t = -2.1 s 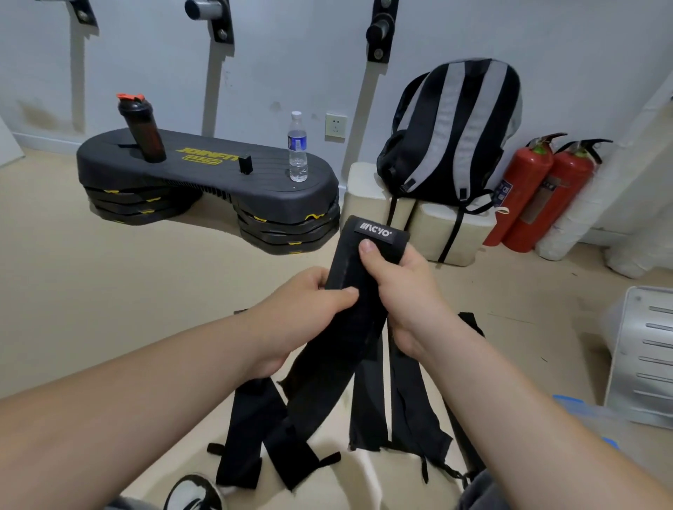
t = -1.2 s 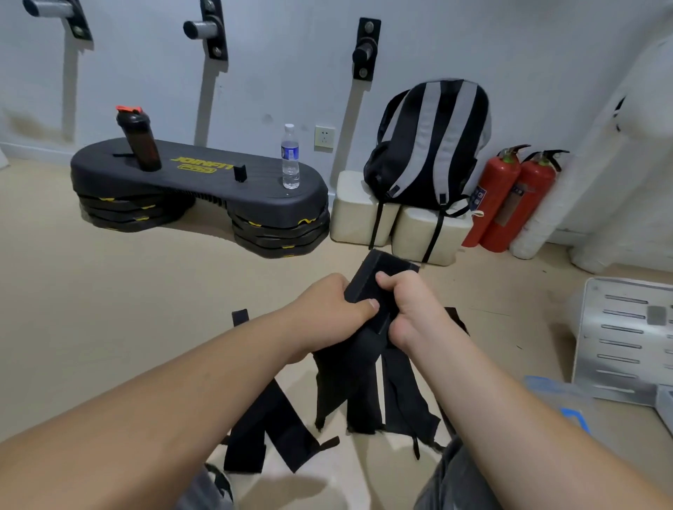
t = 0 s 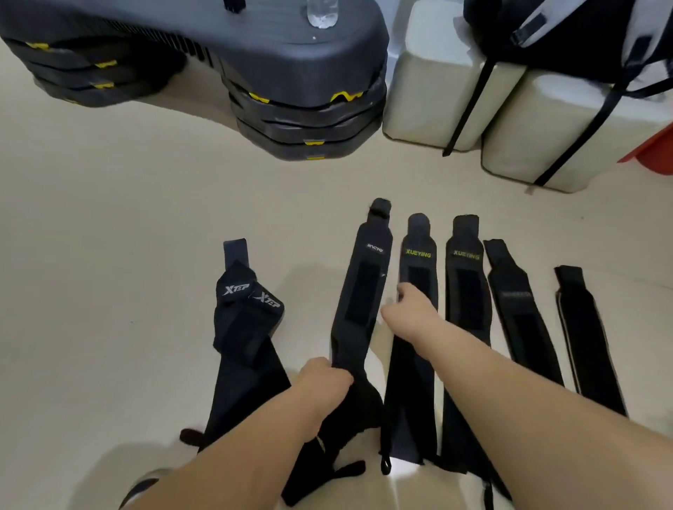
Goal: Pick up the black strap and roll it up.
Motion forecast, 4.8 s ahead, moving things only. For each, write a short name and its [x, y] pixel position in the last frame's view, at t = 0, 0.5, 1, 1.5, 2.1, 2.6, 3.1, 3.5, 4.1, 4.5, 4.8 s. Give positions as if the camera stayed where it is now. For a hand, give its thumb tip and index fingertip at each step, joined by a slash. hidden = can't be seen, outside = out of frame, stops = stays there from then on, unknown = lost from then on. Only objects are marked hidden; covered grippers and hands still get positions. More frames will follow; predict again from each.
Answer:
black wrist strap with small white label: [356, 321] [353, 346] [304, 354] [304, 354] [304, 354] [304, 354] [304, 354] [304, 354] hidden hidden hidden
pair of black XTEP wrist straps: [244, 363] [244, 363] [257, 367] [282, 396] [298, 403] [302, 417] [305, 390] [283, 387] outside [529, 463] [551, 405]
left hand: [344, 378]/[346, 381] [337, 393]/[338, 388] [235, 334]/[229, 321] [274, 384]/[264, 385] [260, 394]/[281, 375] [280, 371]/[278, 367] [296, 321]/[298, 318] [248, 267]/[261, 295] unknown
right hand: [385, 309]/[396, 280] [381, 353]/[385, 356] [340, 370]/[340, 375] [297, 360]/[296, 366] [329, 371]/[323, 352] [324, 380]/[312, 375] [318, 343]/[309, 367] [254, 419]/[268, 407] unknown

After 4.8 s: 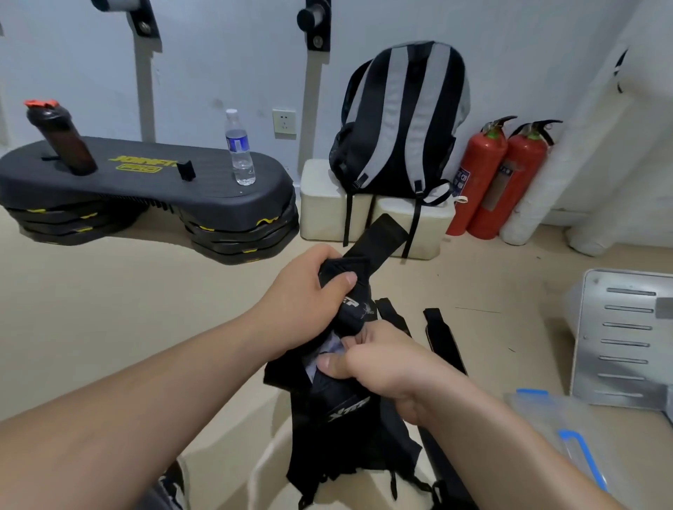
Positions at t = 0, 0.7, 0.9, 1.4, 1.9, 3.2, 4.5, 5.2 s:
pair of black XTEP wrist straps: [326, 358] [276, 349] [279, 348] [284, 352] [324, 356] [313, 365] [357, 320] [293, 302]
left hand: [349, 270]/[347, 270] [275, 261]/[274, 266] [266, 265]/[262, 271] [233, 263]/[228, 264] [312, 295]/[307, 312] [300, 306]/[305, 331] [351, 306]/[357, 321] [282, 250]/[293, 246]
right hand: [324, 365]/[328, 370] [294, 356]/[317, 350] [290, 355]/[312, 353] [307, 349]/[331, 348] [334, 277]/[339, 275] [322, 287]/[311, 284] [374, 238]/[354, 244] [294, 295]/[285, 281]

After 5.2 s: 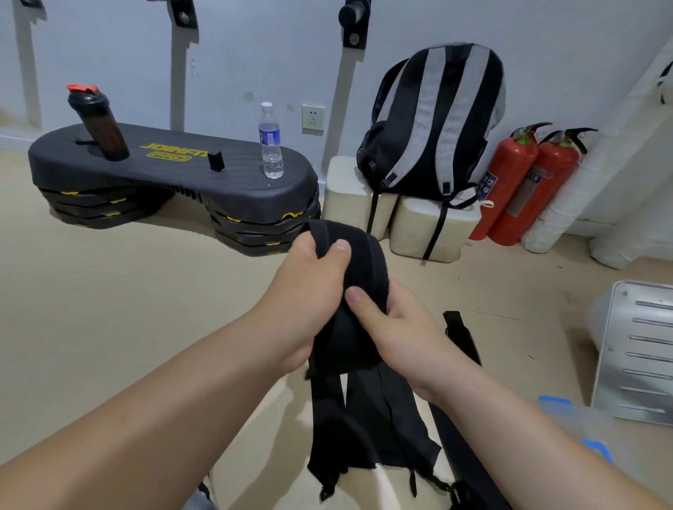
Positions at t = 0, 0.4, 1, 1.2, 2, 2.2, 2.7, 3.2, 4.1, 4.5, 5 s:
pair of black XTEP wrist straps: [349, 294] [403, 321] [348, 317] [377, 317] [374, 297] [378, 304] [368, 287] [362, 335] [367, 325] [378, 330] [371, 329]
left hand: [342, 243]/[351, 240] [401, 322]/[407, 323] [337, 254]/[344, 257] [377, 292]/[384, 286] [337, 262]/[338, 269] [363, 310]/[396, 278] [350, 255]/[354, 267] [360, 270]/[364, 289] [357, 260]/[370, 273] [333, 266]/[358, 240] [350, 265]/[374, 264]
right hand: [350, 288]/[340, 274] [435, 241]/[414, 247] [353, 287]/[341, 282] [384, 264]/[363, 268] [391, 259]/[375, 277] [385, 264]/[378, 281] [391, 240]/[366, 253] [384, 264]/[368, 270] [386, 265]/[385, 243] [391, 265]/[377, 262] [387, 267]/[374, 263]

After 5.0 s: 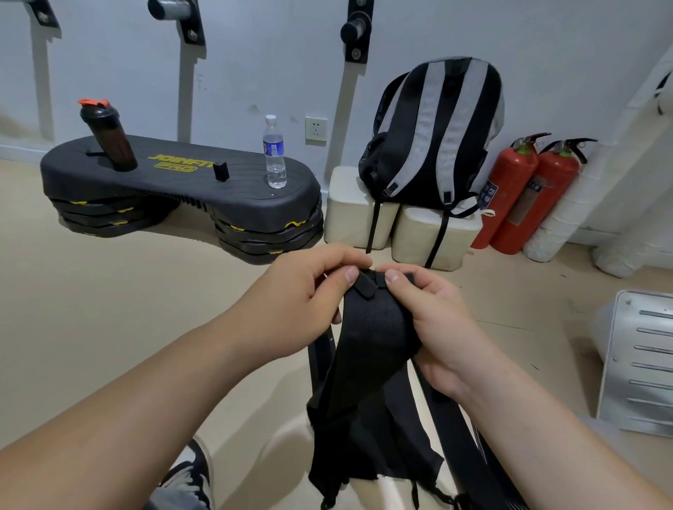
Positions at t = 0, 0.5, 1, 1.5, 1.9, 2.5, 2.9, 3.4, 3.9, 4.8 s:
pair of black XTEP wrist straps: [370, 336] [369, 345] [351, 342] [357, 343] [356, 335] [354, 343] [375, 339] [361, 341] [427, 347] [428, 338]
left hand: [349, 274]/[372, 273] [352, 286]/[364, 287] [348, 289]/[356, 291] [358, 289]/[364, 286] [359, 274]/[370, 298] [359, 288]/[367, 279] [369, 267]/[387, 293] [378, 284]/[379, 281] [424, 275]/[434, 307] [419, 271]/[444, 305]
right hand: [386, 275]/[373, 272] [377, 283]/[370, 279] [362, 287]/[358, 279] [373, 292]/[370, 280] [372, 299]/[365, 288] [378, 273]/[351, 296] [380, 281]/[384, 285] [382, 274]/[356, 292] [433, 302]/[428, 300] [430, 299]/[432, 288]

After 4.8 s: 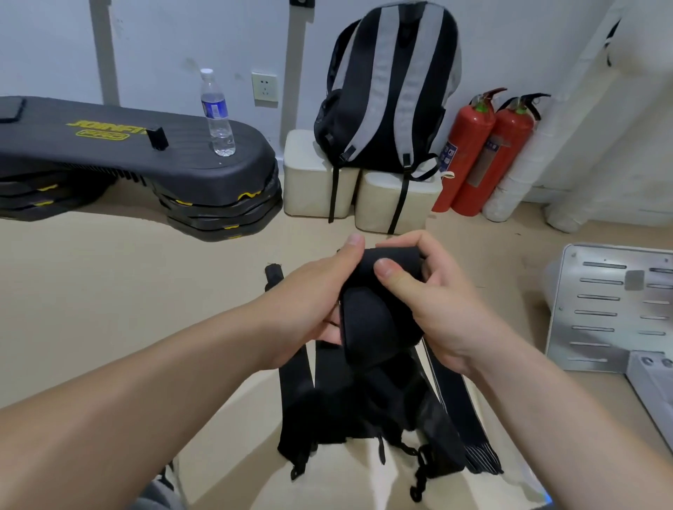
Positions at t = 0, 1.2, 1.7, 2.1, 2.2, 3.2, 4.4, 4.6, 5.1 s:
pair of black XTEP wrist straps: [376, 307] [353, 314] [349, 319] [358, 321] [361, 320] [345, 303] [362, 284] [372, 282] [373, 270]
left hand: [363, 236]/[393, 271] [357, 248]/[352, 258] [348, 252]/[351, 258] [323, 233]/[361, 274] [334, 239]/[371, 279] [352, 245]/[350, 258] [355, 267]/[345, 286] [350, 277]/[355, 298] [352, 249]/[327, 286]
right hand: [377, 265]/[379, 254] [357, 286]/[351, 255] [355, 249]/[339, 267] [345, 282]/[347, 257] [347, 285]/[349, 256] [343, 283]/[344, 244] [382, 225]/[358, 236] [386, 229]/[379, 242] [374, 254]/[395, 223]

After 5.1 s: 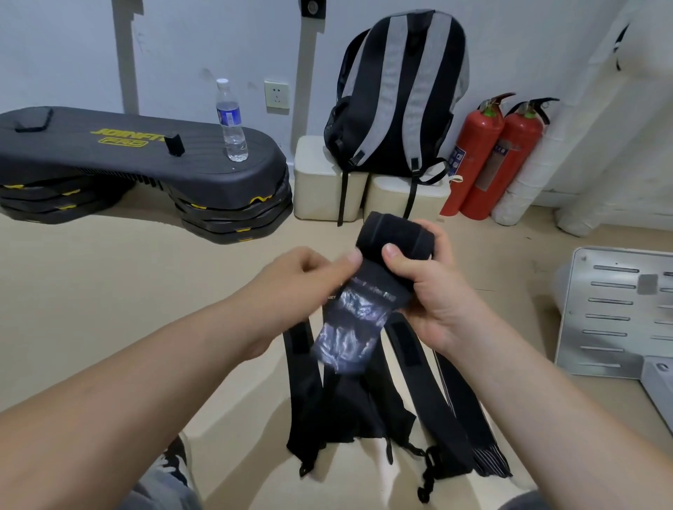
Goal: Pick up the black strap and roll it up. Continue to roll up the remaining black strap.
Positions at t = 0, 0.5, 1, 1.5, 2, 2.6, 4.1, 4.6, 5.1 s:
pair of black XTEP wrist straps: [381, 268] [345, 281] [368, 262] [370, 252] [375, 251] [360, 255] [325, 356] [282, 389] [229, 367]
left hand: [360, 247]/[337, 283] [348, 227]/[347, 248] [367, 271]/[354, 280] [341, 269]/[349, 285] [354, 259]/[362, 281] [355, 259]/[352, 291] [317, 335]/[326, 334] [283, 382]/[277, 375] [232, 374]/[226, 352]
right hand: [381, 253]/[402, 223] [340, 265]/[341, 235] [371, 236]/[355, 241] [361, 271]/[376, 225] [366, 270]/[381, 223] [374, 241]/[360, 238] [326, 318]/[319, 309] [287, 361]/[293, 373] [297, 363]/[298, 374]

